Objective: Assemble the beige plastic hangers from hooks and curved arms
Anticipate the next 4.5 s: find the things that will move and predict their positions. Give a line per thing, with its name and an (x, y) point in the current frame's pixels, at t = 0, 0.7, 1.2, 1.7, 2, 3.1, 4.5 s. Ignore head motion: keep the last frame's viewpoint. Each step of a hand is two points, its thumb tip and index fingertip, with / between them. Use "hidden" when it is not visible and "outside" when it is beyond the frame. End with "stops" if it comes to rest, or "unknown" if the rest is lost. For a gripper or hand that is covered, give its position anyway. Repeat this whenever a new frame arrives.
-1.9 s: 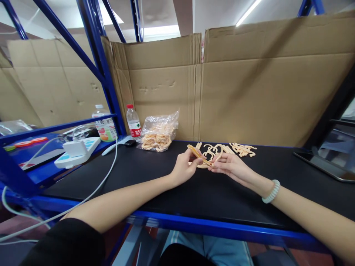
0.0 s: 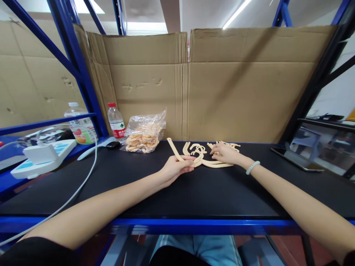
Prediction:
beige curved hanger arm: (176, 152) (172, 155) (171, 154) (172, 156) (172, 156) (173, 158) (185, 162)
beige hanger hook: (196, 149) (190, 147) (188, 147) (188, 150) (188, 151) (190, 157) (196, 151)
beige curved hanger arm: (211, 146) (211, 146) (215, 147) (206, 152) (200, 147) (205, 150) (221, 156)
left hand: (196, 163)/(195, 160) (195, 163)/(194, 159) (195, 160)/(193, 159) (196, 163)/(193, 161) (196, 164)/(194, 161) (197, 169)/(195, 165) (178, 166)/(182, 163)
right hand: (214, 156)/(211, 156) (216, 144)/(214, 147) (212, 145)/(210, 147) (204, 150)/(200, 151) (201, 158)/(203, 154) (198, 166)/(197, 162) (220, 161)/(217, 157)

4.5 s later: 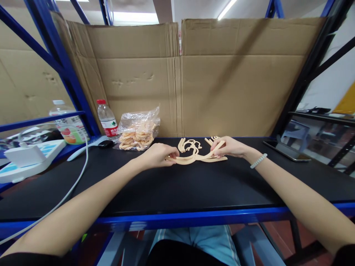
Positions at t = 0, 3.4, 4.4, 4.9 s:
right hand: (214, 155)/(212, 152) (201, 140)/(198, 142) (193, 133)/(190, 135) (195, 133)/(194, 135)

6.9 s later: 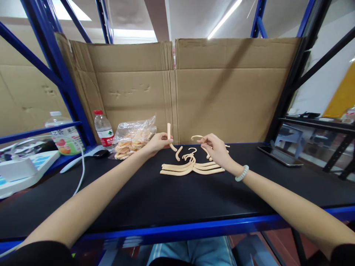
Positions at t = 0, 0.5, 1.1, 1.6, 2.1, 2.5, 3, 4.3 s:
beige curved hanger arm: (169, 139) (174, 154) (176, 162) (173, 160) (176, 162) (178, 163) (174, 156) (171, 156)
beige hanger hook: (197, 137) (203, 146) (199, 149) (200, 152) (199, 151) (199, 154) (199, 150) (180, 152)
left hand: (172, 142)/(172, 141) (189, 162)/(178, 155) (189, 166)/(184, 164) (191, 166)/(183, 164) (188, 165)/(185, 164) (190, 167)/(187, 166) (190, 165)/(182, 161) (190, 165)/(186, 163)
right hand: (203, 144)/(201, 146) (196, 160)/(196, 157) (194, 165)/(193, 163) (193, 165)/(195, 163) (193, 164)/(193, 164) (191, 167)/(194, 165) (192, 164)/(193, 164) (209, 154)/(206, 158)

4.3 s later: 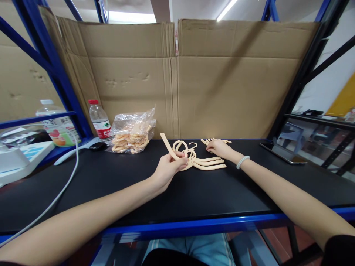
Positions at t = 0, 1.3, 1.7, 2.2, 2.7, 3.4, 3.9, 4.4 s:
beige curved hanger arm: (170, 150) (170, 150) (169, 149) (166, 148) (172, 153) (171, 158) (171, 153) (176, 154)
beige hanger hook: (180, 146) (180, 145) (181, 145) (178, 143) (183, 152) (182, 158) (182, 152) (194, 143)
beige curved hanger arm: (206, 143) (191, 141) (181, 160) (190, 152) (201, 142) (196, 148) (197, 147) (210, 157)
left hand: (191, 160)/(186, 157) (192, 161)/(186, 158) (191, 161)/(186, 156) (190, 157)/(185, 154) (193, 164)/(188, 162) (190, 169)/(187, 166) (190, 165)/(185, 162) (175, 152)/(172, 150)
right hand: (209, 149)/(206, 152) (201, 144)/(200, 142) (191, 160)/(191, 158) (196, 160)/(190, 156) (195, 155)/(191, 151) (192, 164)/(191, 161) (189, 163)/(192, 160) (215, 160)/(217, 156)

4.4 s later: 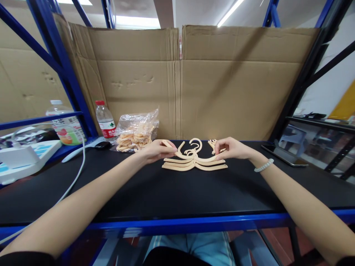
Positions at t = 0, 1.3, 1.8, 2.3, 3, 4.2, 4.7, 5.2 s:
beige hanger hook: (196, 143) (191, 151) (191, 151) (191, 151) (191, 151) hidden hidden hidden
beige curved hanger arm: (180, 147) (180, 147) (180, 147) (180, 147) (179, 137) (173, 156) (175, 164) (172, 161)
beige hanger hook: (195, 145) (195, 145) (195, 145) (195, 145) (196, 135) (200, 145) (196, 150) (197, 149)
left hand: (178, 152)/(175, 150) (174, 156)/(169, 158) (173, 153)/(168, 155) (177, 146)/(176, 145) (175, 140)/(177, 140) (188, 166)/(181, 162) (189, 169)/(184, 168) (189, 165)/(183, 166)

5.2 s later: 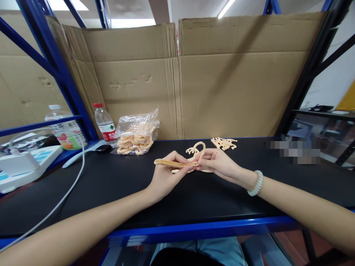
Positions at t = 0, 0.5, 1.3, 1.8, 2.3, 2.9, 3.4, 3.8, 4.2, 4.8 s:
beige curved hanger arm: (173, 164) (175, 164) (173, 157) (175, 157) (167, 154) (166, 154) (166, 156) (168, 159) (167, 162) (164, 163)
beige hanger hook: (200, 148) (201, 147) (201, 148) (189, 153) (183, 147) (184, 145) (183, 153) (186, 158) (186, 163) (182, 157)
beige curved hanger arm: (216, 143) (216, 143) (216, 143) (216, 143) (216, 143) (200, 143) (190, 143) (200, 147) (200, 148) (198, 148)
left hand: (192, 166)/(186, 167) (191, 165)/(187, 165) (193, 165)/(183, 163) (198, 169)/(193, 167) (192, 162)/(188, 161) (192, 162)/(189, 160) (193, 166)/(189, 163) (195, 170)/(191, 167) (194, 171)/(191, 168) (192, 167)/(189, 165)
right hand: (196, 163)/(197, 162) (196, 162)/(195, 162) (195, 163)/(198, 163) (194, 158)/(192, 158) (221, 149)/(216, 151) (207, 142)/(202, 140) (196, 161)/(194, 154) (195, 165)/(194, 161) (194, 168)/(193, 163) (193, 167)/(193, 164)

